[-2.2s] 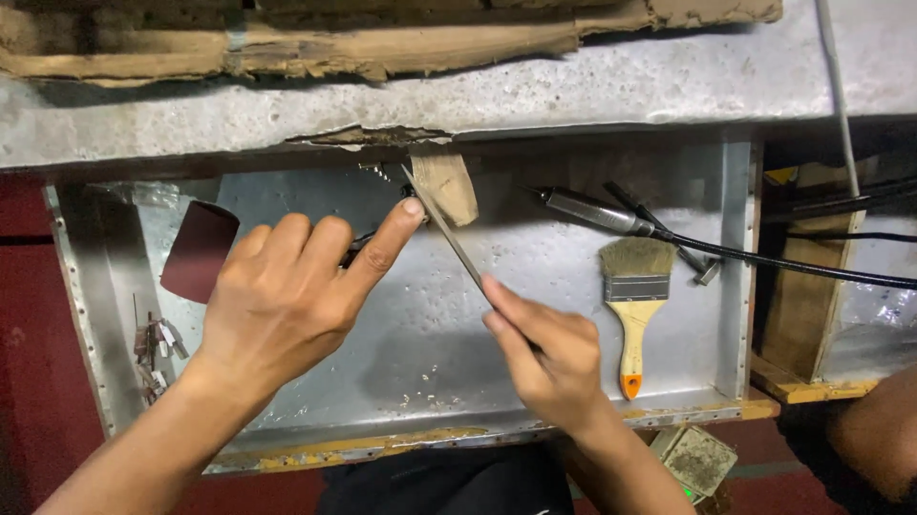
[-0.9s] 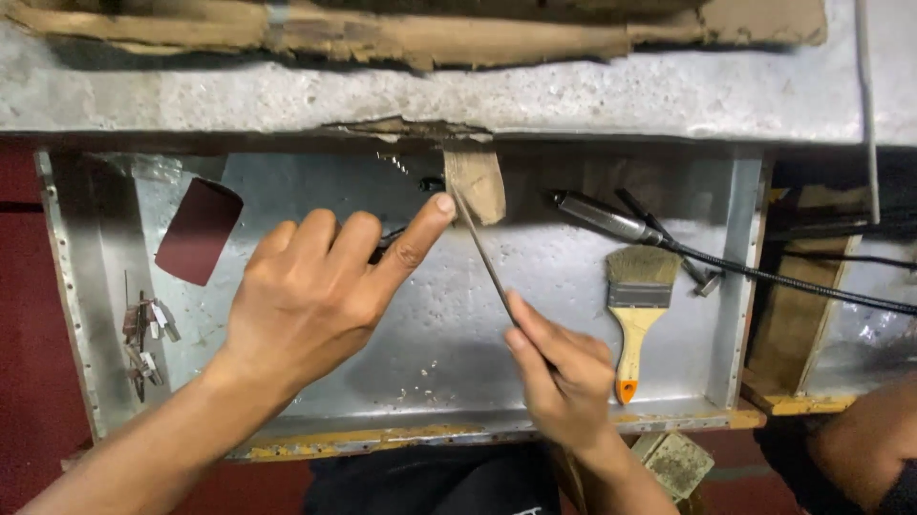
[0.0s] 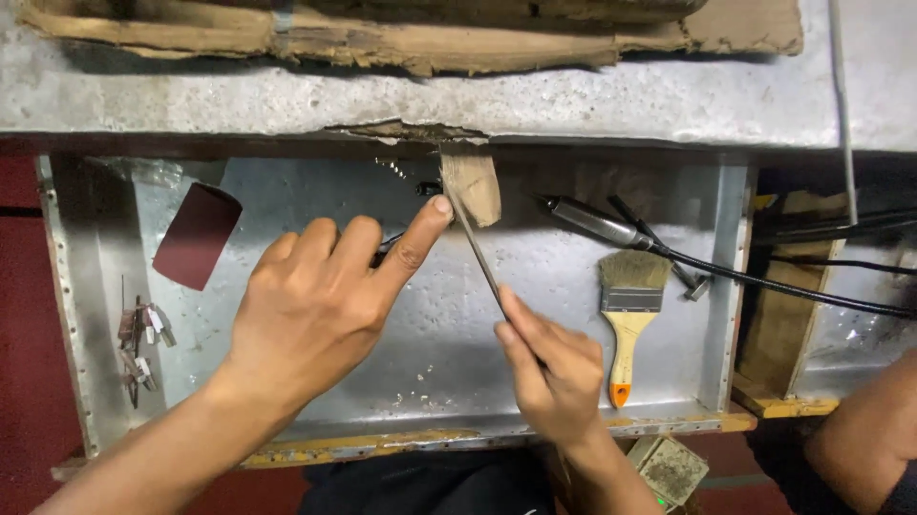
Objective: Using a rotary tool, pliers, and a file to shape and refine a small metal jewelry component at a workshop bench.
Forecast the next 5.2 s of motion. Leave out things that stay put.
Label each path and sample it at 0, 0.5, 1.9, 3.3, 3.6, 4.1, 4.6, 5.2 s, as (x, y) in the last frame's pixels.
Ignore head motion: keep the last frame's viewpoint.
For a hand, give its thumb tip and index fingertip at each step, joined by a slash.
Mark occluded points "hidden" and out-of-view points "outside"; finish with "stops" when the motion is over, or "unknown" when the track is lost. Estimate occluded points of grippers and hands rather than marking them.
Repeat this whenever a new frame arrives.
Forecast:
metal hand file: (486, 272) (475, 253) (466, 248) (564, 275) (555, 263) (556, 252) (530, 265) (495, 257)
dark-handled pliers: (385, 249) (388, 244) (386, 244) (447, 426) (450, 426) (448, 424) (408, 271) (421, 261)
small silver jewelry piece: hidden hidden hidden (518, 369) (520, 366) (519, 359) (480, 231) hidden
left hand: (345, 243)/(440, 199) (351, 242)/(440, 203) (354, 238)/(442, 200) (433, 464)/(509, 366) (432, 463)/(506, 361) (450, 452)/(516, 357) (396, 275)/(466, 223) (400, 250)/(474, 216)
right hand: (502, 326)/(511, 294) (495, 318)/(501, 282) (492, 313)/(495, 275) (529, 371)/(524, 357) (533, 365)/(520, 358) (532, 356)/(517, 348) (541, 337)/(546, 288) (505, 306)/(513, 276)

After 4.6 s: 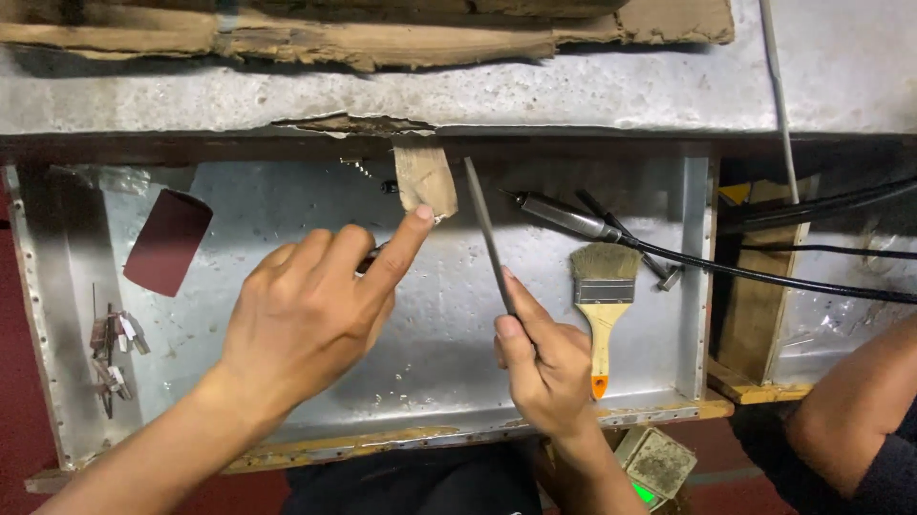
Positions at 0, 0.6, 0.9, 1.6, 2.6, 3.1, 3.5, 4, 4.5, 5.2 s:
metal hand file: (493, 253) (460, 247) (463, 256) (477, 284) (477, 252) (473, 272) (463, 249) (481, 273) (458, 247) (455, 243)
dark-handled pliers: (368, 260) (379, 249) stops
left hand: (359, 266)/(422, 210) (358, 239)/(430, 203) (359, 238)/(431, 201) (356, 237)/(431, 205) stops
right hand: (505, 323)/(509, 275) (473, 296)/(476, 264) (480, 304)/(481, 275) (492, 331)/(495, 301) (473, 308)/(498, 256) (494, 325)/(489, 274) (485, 305)/(480, 253) (505, 325)/(496, 276) (483, 314)/(478, 263) (481, 307)/(473, 255)

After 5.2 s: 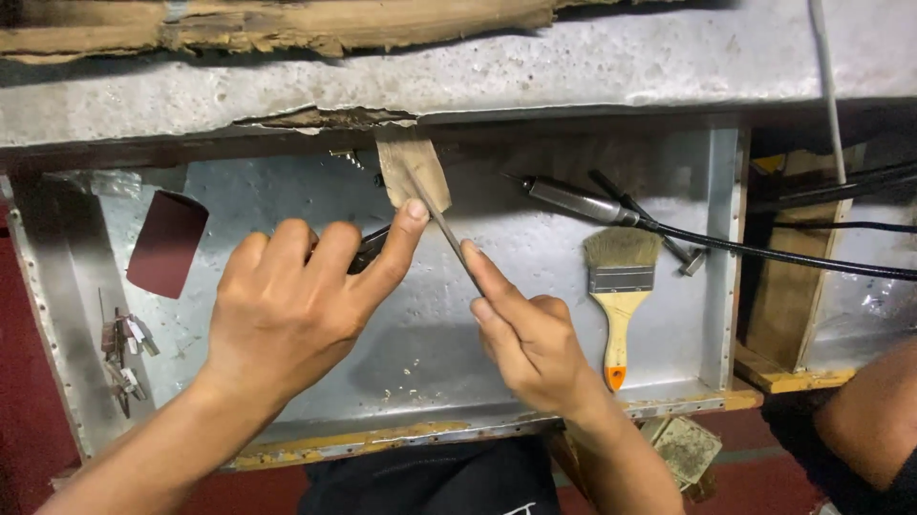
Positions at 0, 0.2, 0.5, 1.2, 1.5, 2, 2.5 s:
metal hand file: (451, 240) (480, 269) (471, 259) (454, 238) (454, 238) (452, 236) (472, 270)
right hand: (482, 308)/(471, 253) (508, 329)/(500, 280) (499, 326)/(494, 275) (484, 315)/(479, 268) (479, 310)/(479, 262) (481, 302)/(479, 254) (498, 328)/(490, 273)

